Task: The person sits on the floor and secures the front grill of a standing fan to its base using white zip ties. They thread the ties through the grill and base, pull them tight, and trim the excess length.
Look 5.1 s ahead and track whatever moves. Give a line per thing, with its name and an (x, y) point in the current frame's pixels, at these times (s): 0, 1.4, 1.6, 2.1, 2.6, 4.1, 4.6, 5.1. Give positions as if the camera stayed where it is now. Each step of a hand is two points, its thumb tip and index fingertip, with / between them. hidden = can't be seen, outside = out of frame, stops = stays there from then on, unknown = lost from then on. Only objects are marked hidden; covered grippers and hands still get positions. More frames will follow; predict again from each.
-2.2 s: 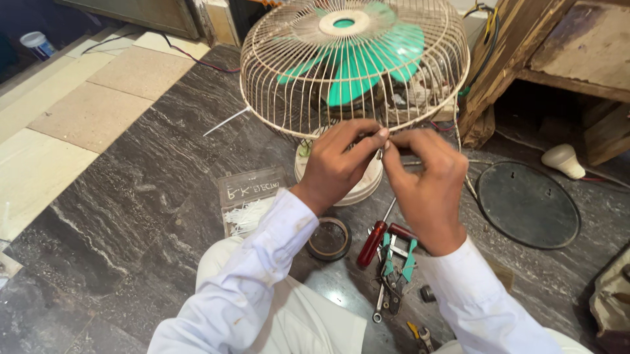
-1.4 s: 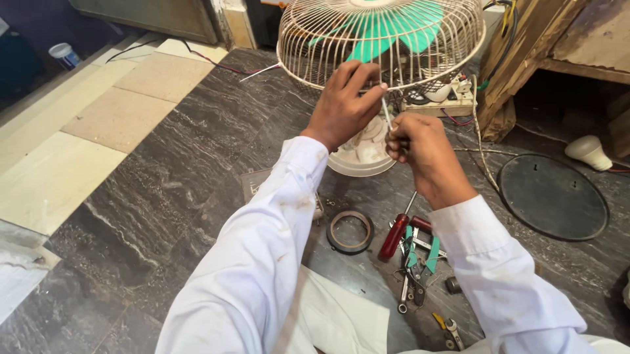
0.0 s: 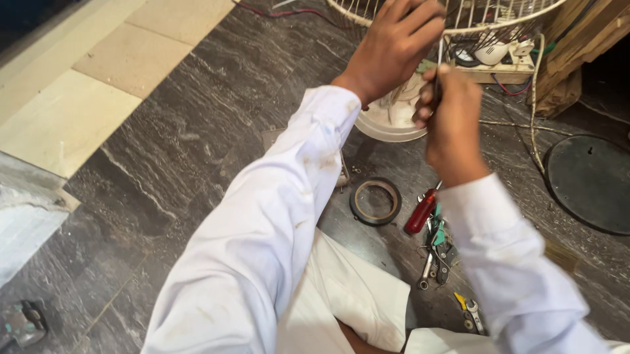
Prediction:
white fan with wire grill and green blades: (423, 34) (436, 2) outside (402, 14) (402, 9) (405, 6) stops
white zip tie: (440, 54) (286, 26) stops
white zip tie: hidden hidden (441, 131) (559, 19) outside (437, 85) (440, 70) (441, 77)
left hand: (433, 42)/(436, 29) (412, 41)/(439, 25) (387, 47)/(413, 33) (290, 39)/(307, 21) outside (413, 53)/(431, 29) (450, 27)/(468, 2) (460, 38)/(468, 23)
right hand: (442, 73)/(428, 87) (419, 136)/(408, 124) (460, 138)/(451, 133) (527, 56)/(515, 58) (520, 10)/(510, 10) (435, 106)/(425, 105) (435, 90)/(426, 92) (433, 92)/(426, 93)

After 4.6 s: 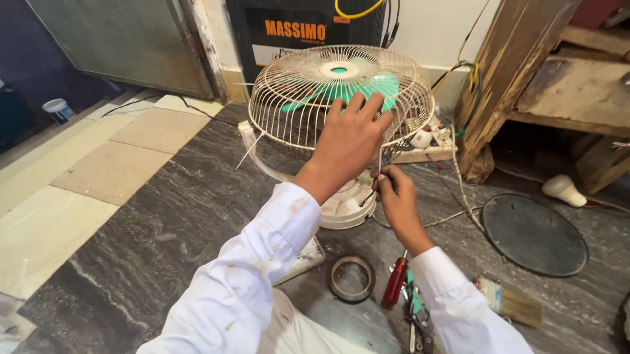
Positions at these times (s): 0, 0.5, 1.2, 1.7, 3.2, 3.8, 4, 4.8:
white zip tie: (380, 160) (381, 165) (392, 156) (396, 148) (392, 146) (395, 142) (393, 140) (390, 142)
left hand: (376, 134)/(383, 118) (384, 140)/(387, 130) (389, 133)/(385, 128) (386, 138)/(391, 132) (388, 143)/(387, 136) stops
right hand: (380, 175)/(373, 177) (378, 177)/(373, 178) (393, 161)/(390, 152) (396, 154)/(395, 147) (392, 153)/(394, 142) (397, 147)/(404, 138) (394, 145)/(398, 139) (391, 146)/(395, 139)

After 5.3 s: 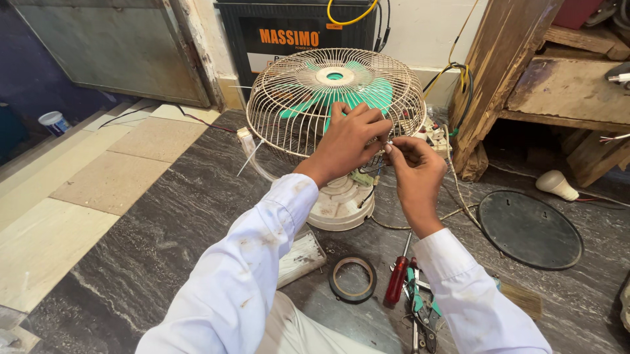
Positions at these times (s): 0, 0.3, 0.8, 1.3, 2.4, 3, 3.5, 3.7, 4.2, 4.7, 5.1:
white zip tie: (388, 144) (385, 144) (389, 140) (387, 151) (382, 165) (387, 173) (375, 171) (368, 175) (347, 181) (354, 183) (362, 171)
left hand: (383, 146)/(386, 134) (383, 144)/(384, 135) (387, 147)/(383, 136) (384, 150)/(381, 139) (384, 164)/(380, 155) (377, 167)/(377, 157) (378, 170)/(380, 160) (373, 167)/(373, 162) (367, 169)/(377, 147) (367, 165)/(364, 160) (367, 168)/(371, 162)
right hand: (389, 148)/(392, 141) (389, 148)/(392, 142) (389, 147)/(390, 140) (390, 144)/(393, 138) (408, 163)/(405, 173) (406, 157)/(392, 172) (386, 170)/(388, 179) (381, 173)/(385, 185) (384, 173)/(381, 184) (381, 172)/(366, 178) (378, 166)/(372, 176)

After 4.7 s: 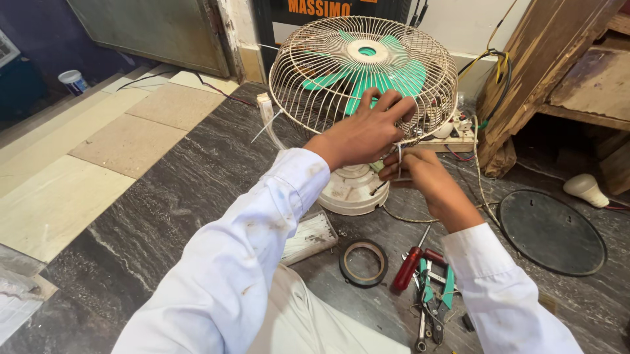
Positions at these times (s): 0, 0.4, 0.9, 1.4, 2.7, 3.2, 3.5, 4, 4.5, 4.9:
white fan with wire grill and green blades: (359, 100) (360, 100) (359, 101) (362, 101) (343, 106) (365, 105) (386, 100) stops
white zip tie: (400, 160) (402, 150) (337, 134) stops
white zip tie: hidden hidden hidden hidden (450, 88) (444, 94) (441, 113) (406, 152) (422, 149) (421, 154)
left hand: (392, 149)/(389, 144) (391, 153)/(396, 147) (391, 155)/(396, 147) (395, 157)/(405, 149) (321, 150)/(279, 85) (334, 147)/(297, 85) (306, 104)/(307, 72) (394, 140)/(387, 128) (386, 142)/(401, 124) (412, 132)/(419, 111)
right hand: (404, 158)/(388, 163) (401, 152)/(393, 162) (355, 221)/(348, 215) (320, 231)/(317, 226) (450, 122)/(439, 123) (451, 106)/(439, 111) (458, 132)/(446, 133) (425, 173)/(414, 173) (434, 171)/(422, 174) (435, 177)/(425, 182)

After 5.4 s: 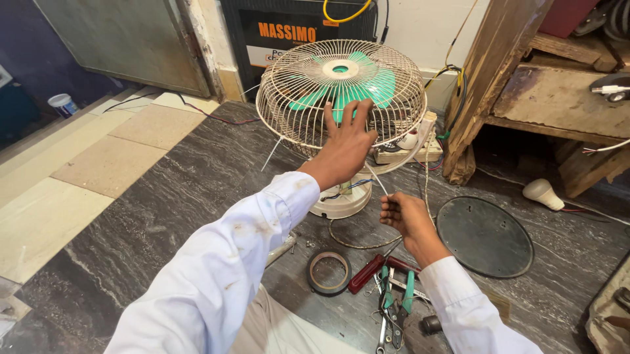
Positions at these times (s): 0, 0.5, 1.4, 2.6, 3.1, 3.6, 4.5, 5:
white zip tie: (376, 179) (389, 169) stops
left hand: (363, 148)/(367, 144) (362, 147)/(364, 142) (361, 153)/(361, 143) (380, 142)/(378, 140) (376, 146)/(377, 141) (385, 132)/(381, 129) (387, 133)/(384, 130) (397, 140)/(394, 139)
right hand: (391, 195)/(384, 200) (408, 190)/(401, 195) (401, 193)/(392, 197) (400, 178)/(393, 183) (395, 179)/(388, 182) (387, 178)/(380, 181) (389, 178)/(381, 179) (394, 176)/(385, 179)

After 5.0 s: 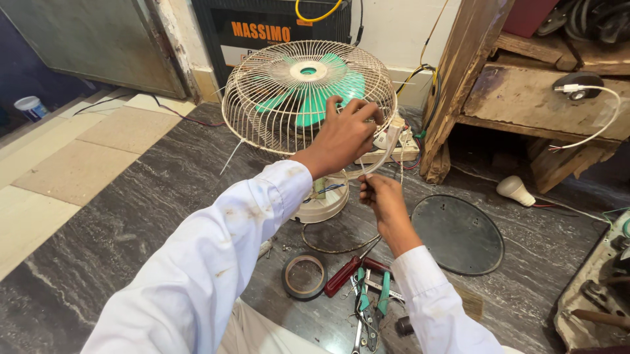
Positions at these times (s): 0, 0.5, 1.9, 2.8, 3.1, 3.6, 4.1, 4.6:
white zip tie: (362, 165) (374, 138) (373, 142) (360, 153) (364, 150) (375, 139) stops
left hand: (369, 140)/(365, 139) (364, 136)/(366, 127) (362, 135)/(363, 133) (369, 129)/(365, 121) (370, 133)/(368, 124) (368, 138)/(368, 132) (366, 139)/(368, 129) (368, 139)/(368, 134)
right hand: (369, 176)/(360, 180) (379, 144)/(375, 139) (387, 152)/(382, 149) (365, 168)/(362, 168) (375, 159)/(370, 160) (383, 144)/(379, 141) (375, 146)/(373, 139) (378, 145)/(379, 141)

